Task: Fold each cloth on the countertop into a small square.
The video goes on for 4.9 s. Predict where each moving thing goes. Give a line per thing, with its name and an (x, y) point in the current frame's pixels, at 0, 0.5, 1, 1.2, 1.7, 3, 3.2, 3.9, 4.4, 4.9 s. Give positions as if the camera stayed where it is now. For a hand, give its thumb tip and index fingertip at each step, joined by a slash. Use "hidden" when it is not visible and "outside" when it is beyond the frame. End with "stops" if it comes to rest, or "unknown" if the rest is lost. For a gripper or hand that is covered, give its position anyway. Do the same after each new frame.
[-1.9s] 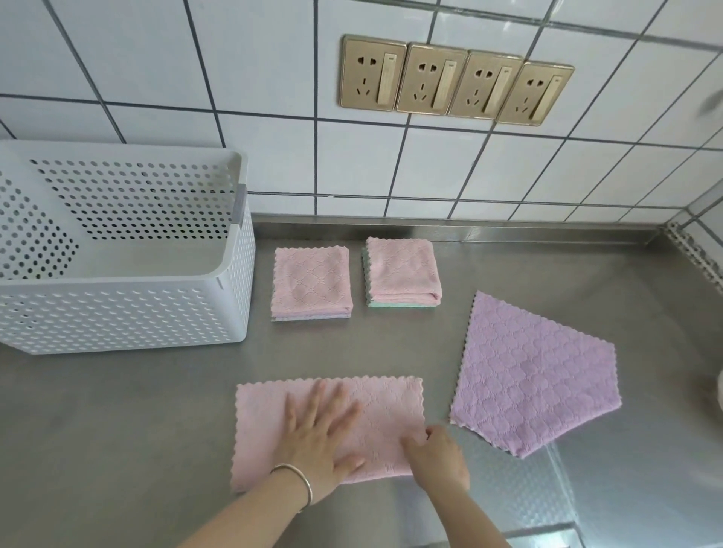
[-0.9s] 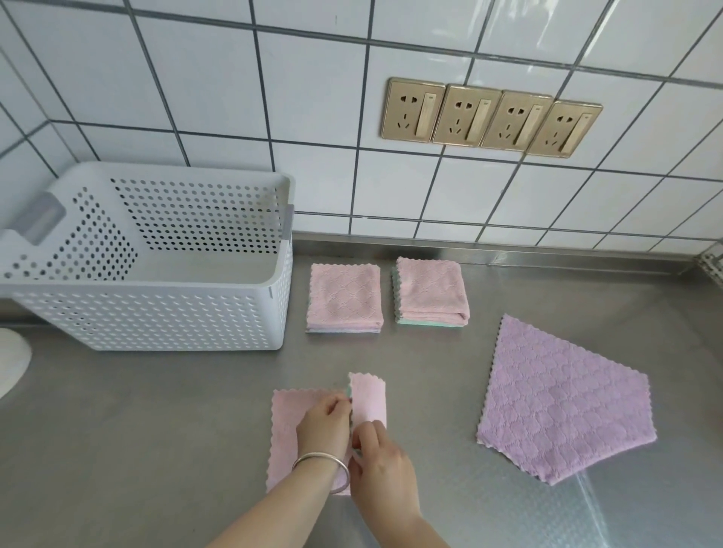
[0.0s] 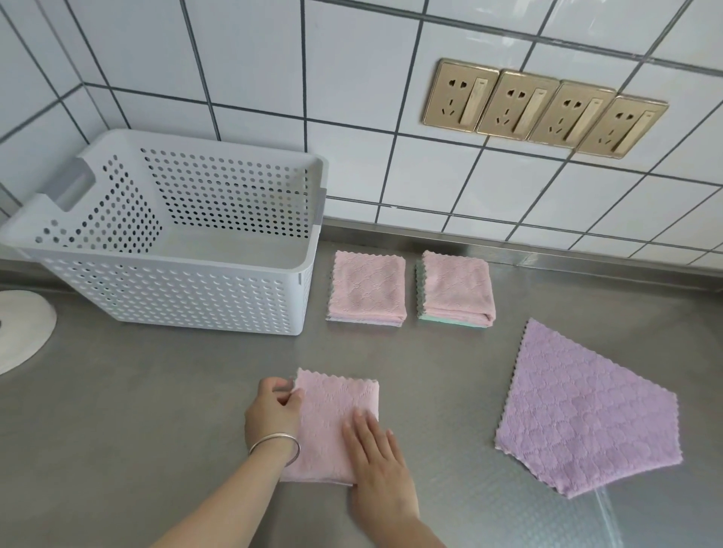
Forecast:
pink cloth with scalloped edges: (331, 429) (332, 428) (333, 434) (347, 406) (372, 276) (368, 284) stops
purple and grey two-sided cloth: (584, 410) (584, 410) (584, 410) (584, 410) (584, 410) (548, 415) (543, 419) (424, 305) (384, 435) (383, 430)
left hand: (297, 390)/(289, 386) (317, 441)/(309, 388) (300, 435)/(285, 437) (313, 403)/(303, 403) (348, 275)/(350, 258) (567, 436)/(555, 443) (574, 398)/(565, 406) (362, 260)/(350, 276) (308, 501)/(331, 500) (304, 416)/(311, 431)
right hand: (359, 490)/(350, 415) (335, 464)/(333, 406) (365, 441)/(371, 419) (377, 413)/(380, 396) (399, 278)/(410, 271) (586, 455)/(588, 445) (634, 476)/(625, 458) (629, 317)/(614, 314) (504, 508)/(524, 522) (473, 409)/(471, 416)

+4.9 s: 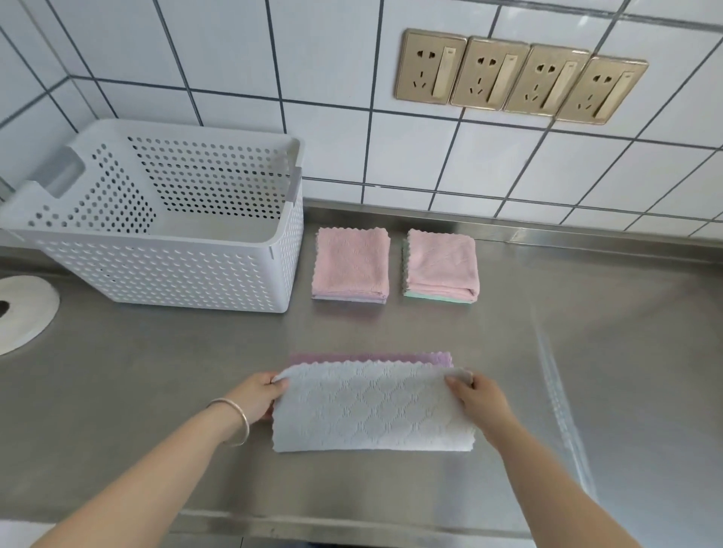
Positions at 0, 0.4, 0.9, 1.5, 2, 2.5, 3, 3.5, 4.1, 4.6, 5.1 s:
purple and grey two-sided cloth: (373, 404) (372, 405) (374, 404) (363, 403) (361, 403) (355, 407) (342, 396) (321, 401) (325, 404) (327, 408) (442, 251)
left hand: (285, 385)/(291, 398) (291, 367)/(290, 382) (302, 376)/(284, 362) (381, 412)/(371, 380) (385, 421)/(371, 389) (427, 445)/(441, 407) (416, 376)/(406, 388) (281, 387)/(285, 401) (318, 421)/(302, 387) (303, 403)/(285, 409) (428, 239)/(406, 226)
right hand: (449, 378)/(446, 385) (445, 367)/(449, 383) (451, 361)/(468, 353) (453, 412)/(454, 420) (452, 409)/(456, 418) (450, 432)/(459, 428) (404, 413)/(407, 410) (349, 464)/(345, 381) (331, 425)/(337, 385) (358, 414)/(366, 377) (474, 252)/(495, 238)

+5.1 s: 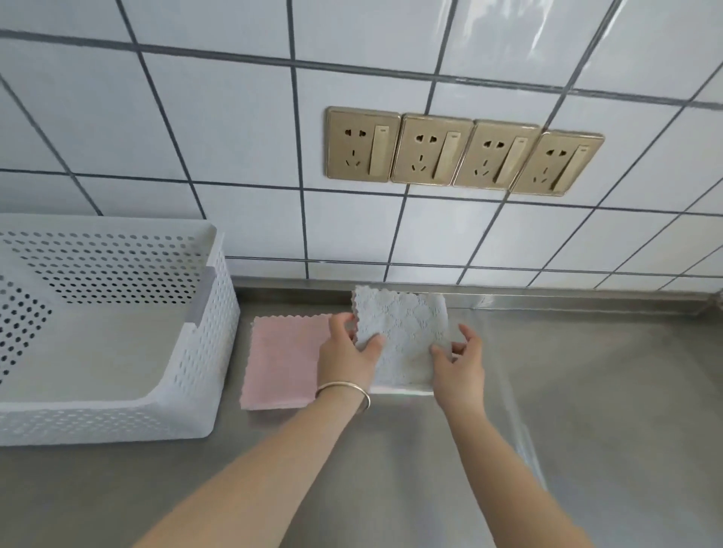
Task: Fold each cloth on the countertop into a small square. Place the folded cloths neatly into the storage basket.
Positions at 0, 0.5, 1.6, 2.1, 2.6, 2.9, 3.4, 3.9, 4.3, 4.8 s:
pink cloth with scalloped edges: (288, 360) (288, 360) (288, 360) (288, 360) (288, 360) (288, 360) (288, 360) (288, 360) (296, 355) (303, 356)
purple and grey two-sided cloth: (401, 340) (406, 342) (129, 239) (66, 315) (81, 326) (67, 325) (60, 332) stops
folded pink and lilac cloth stack: (288, 369) (288, 369) (288, 369) hidden hidden hidden hidden hidden (297, 363) (303, 364)
folded pink and green cloth stack: (404, 353) (406, 355) (143, 256) (75, 332) (89, 341) (84, 341) (76, 342) (68, 343) stops
left hand: (381, 334)/(355, 317) (386, 344)/(357, 334) (5, 192)/(64, 210) (15, 301)/(27, 307) (40, 308)/(48, 295) (53, 345)/(57, 303) (59, 347)/(61, 309) (222, 275)/(243, 232) (280, 363)/(248, 348) (281, 343)/(262, 355)
right hand: (437, 344)/(459, 322) (442, 354)/(448, 334) (206, 227)/(193, 269) (110, 321)/(112, 330) (111, 329)/(115, 340) (87, 324)/(117, 331) (78, 336)/(101, 298) (292, 267)/(291, 261) (324, 349)/(340, 359) (335, 340)/(343, 359)

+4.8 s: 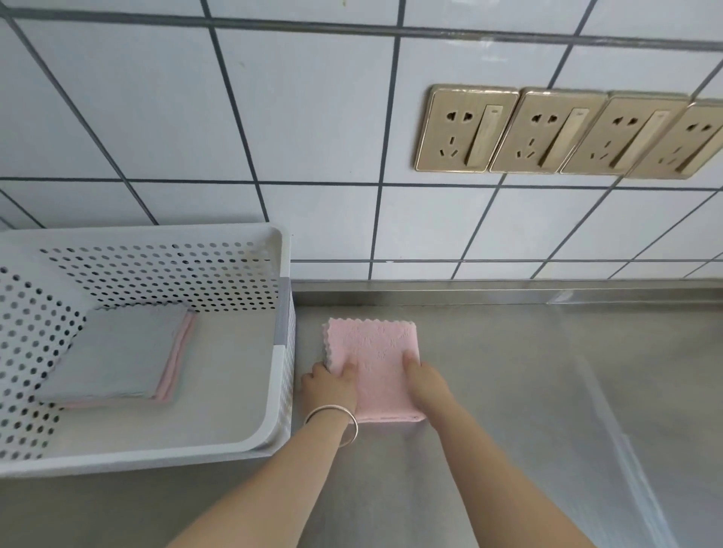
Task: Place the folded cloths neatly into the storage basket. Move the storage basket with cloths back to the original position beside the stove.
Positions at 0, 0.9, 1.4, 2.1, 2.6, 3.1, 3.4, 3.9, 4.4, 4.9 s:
pink cloth with scalloped edges: (374, 368) (156, 251) (209, 334) (208, 345) (209, 345) (204, 351) (204, 351) (250, 411) outside outside
purple and grey two-sided cloth: (117, 351) (117, 351) (117, 351) (117, 351) (117, 351) (117, 351) (117, 351) (135, 397) (141, 531) outside
folded pink and lilac cloth stack: (375, 379) (23, 299) (152, 348) hidden hidden hidden hidden hidden hidden hidden
folded pink and green cloth stack: (124, 363) (124, 363) (124, 363) (124, 363) (124, 363) (124, 363) (124, 363) (152, 404) (163, 520) outside
white perforated storage basket: (141, 350) (141, 350) (141, 350) (141, 350) (141, 350) (77, 367) (89, 372) (98, 466) outside hidden
left hand: (350, 356)/(327, 368) (48, 219)/(89, 245) (170, 334)/(171, 345) (156, 340)/(152, 310) (156, 364)/(157, 316) outside outside outside outside unknown
right hand: (408, 350)/(411, 368) (224, 237)/(239, 257) (253, 321)/(260, 325) (235, 328)/(254, 322) (179, 367)/(206, 319) (275, 284)/(305, 263) (279, 295)/(299, 284) (370, 368)/(353, 340) outside unknown

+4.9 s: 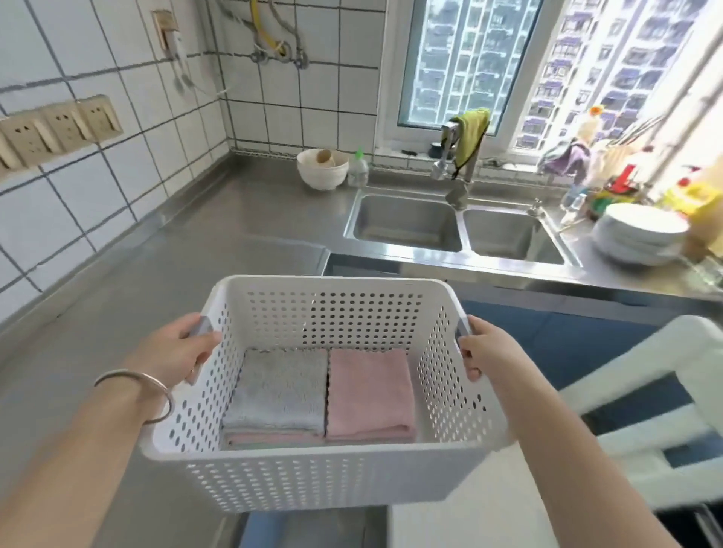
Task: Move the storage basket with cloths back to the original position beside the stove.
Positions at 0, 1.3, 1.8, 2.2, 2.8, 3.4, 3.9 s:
pink cloth with scalloped edges: (371, 393) hidden hidden outside outside outside outside
purple and grey two-sided cloth: (279, 391) outside outside outside outside outside outside
folded pink and green cloth stack: (278, 407) outside hidden hidden hidden outside hidden
white perforated storage basket: (330, 392) hidden hidden outside outside outside outside
left hand: (219, 337)/(220, 342) outside outside outside outside outside outside

